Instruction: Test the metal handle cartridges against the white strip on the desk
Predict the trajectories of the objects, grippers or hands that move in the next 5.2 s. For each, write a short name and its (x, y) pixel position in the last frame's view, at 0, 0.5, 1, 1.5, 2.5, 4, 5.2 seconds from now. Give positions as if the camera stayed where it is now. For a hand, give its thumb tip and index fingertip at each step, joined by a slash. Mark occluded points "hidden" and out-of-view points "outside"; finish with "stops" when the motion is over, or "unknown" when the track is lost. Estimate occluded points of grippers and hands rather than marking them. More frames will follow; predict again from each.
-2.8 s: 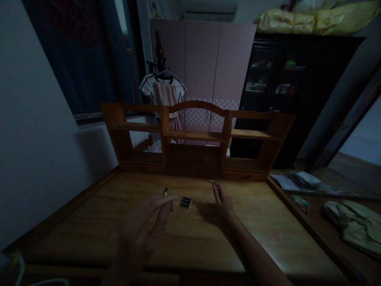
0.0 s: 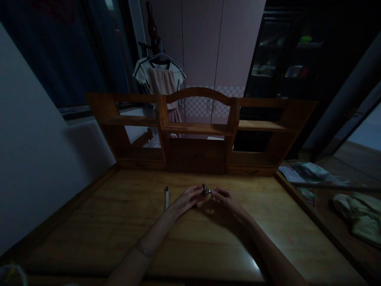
metal razor handle: (213, 193) (212, 196) (214, 201) (214, 196) (213, 199) stops
razor cartridge tray: (204, 190) (205, 194) (206, 199) (202, 194) (206, 198) stops
left hand: (204, 190)/(206, 190) (204, 197)/(205, 195) (206, 204)/(210, 192) (203, 199)/(206, 194) (208, 206)/(212, 197) (205, 201)/(211, 197) (206, 200)/(211, 198)
right hand: (215, 192)/(214, 198) (214, 195)/(215, 201) (215, 199)/(216, 206) (217, 196)/(218, 204) (216, 198)/(218, 205) stops

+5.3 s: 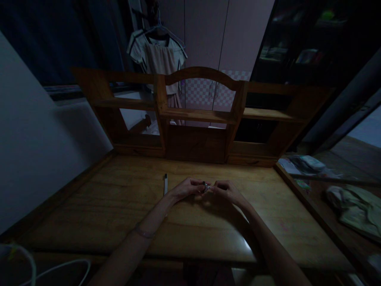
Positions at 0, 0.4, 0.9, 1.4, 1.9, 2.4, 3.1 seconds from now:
right hand: (212, 187)/(214, 194) (213, 187)/(215, 195) (213, 191)/(214, 197) (215, 183)/(214, 190) (217, 181)/(217, 191) stops

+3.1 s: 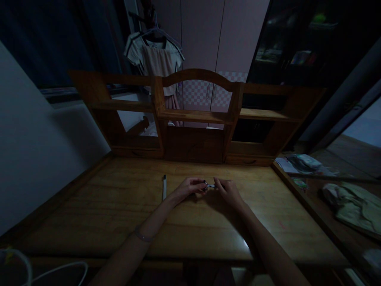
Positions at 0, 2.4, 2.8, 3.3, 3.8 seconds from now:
metal razor handle: (213, 187) (279, 197) (284, 196) (288, 198) (279, 201)
razor cartridge tray: (205, 185) (281, 204) stops
white strip with dark tip: (164, 189) (214, 190) (268, 195) (260, 193) (261, 195)
left hand: (206, 185)/(208, 185) (217, 203)/(216, 202) (279, 214)/(278, 210) (259, 206)/(260, 199) (264, 208)/(262, 204)
right hand: (216, 180)/(216, 191) (281, 202)/(284, 207) (286, 199)/(288, 203) (289, 199)/(292, 197) (279, 204)/(274, 200)

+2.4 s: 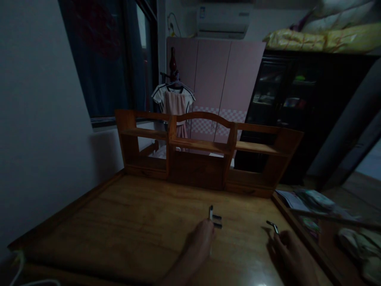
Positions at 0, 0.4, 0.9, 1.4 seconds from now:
metal razor handle: (276, 230) (283, 231) (288, 234) (277, 236)
white strip with dark tip: (211, 215) (263, 226) (256, 224) (256, 225)
left hand: (214, 231)/(214, 230) (276, 249)/(276, 246) (257, 240)/(258, 232) (262, 242)/(261, 238)
right hand: (277, 236)/(282, 242) (285, 235)/(288, 240) (288, 235)/(292, 234) (277, 239)/(273, 235)

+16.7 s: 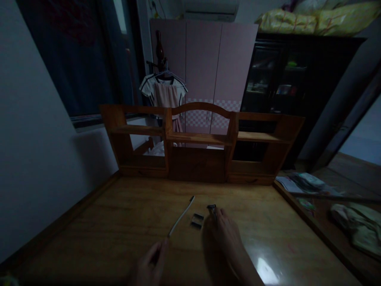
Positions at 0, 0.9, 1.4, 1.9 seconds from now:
metal razor handle: (214, 211) (209, 195) stops
left hand: (168, 242)/(169, 248) (203, 191)/(205, 193) (204, 194)/(207, 197) (202, 196)/(206, 198)
right hand: (218, 222)/(213, 212) (212, 203)/(209, 199) (214, 201)/(211, 199) (211, 201)/(209, 201)

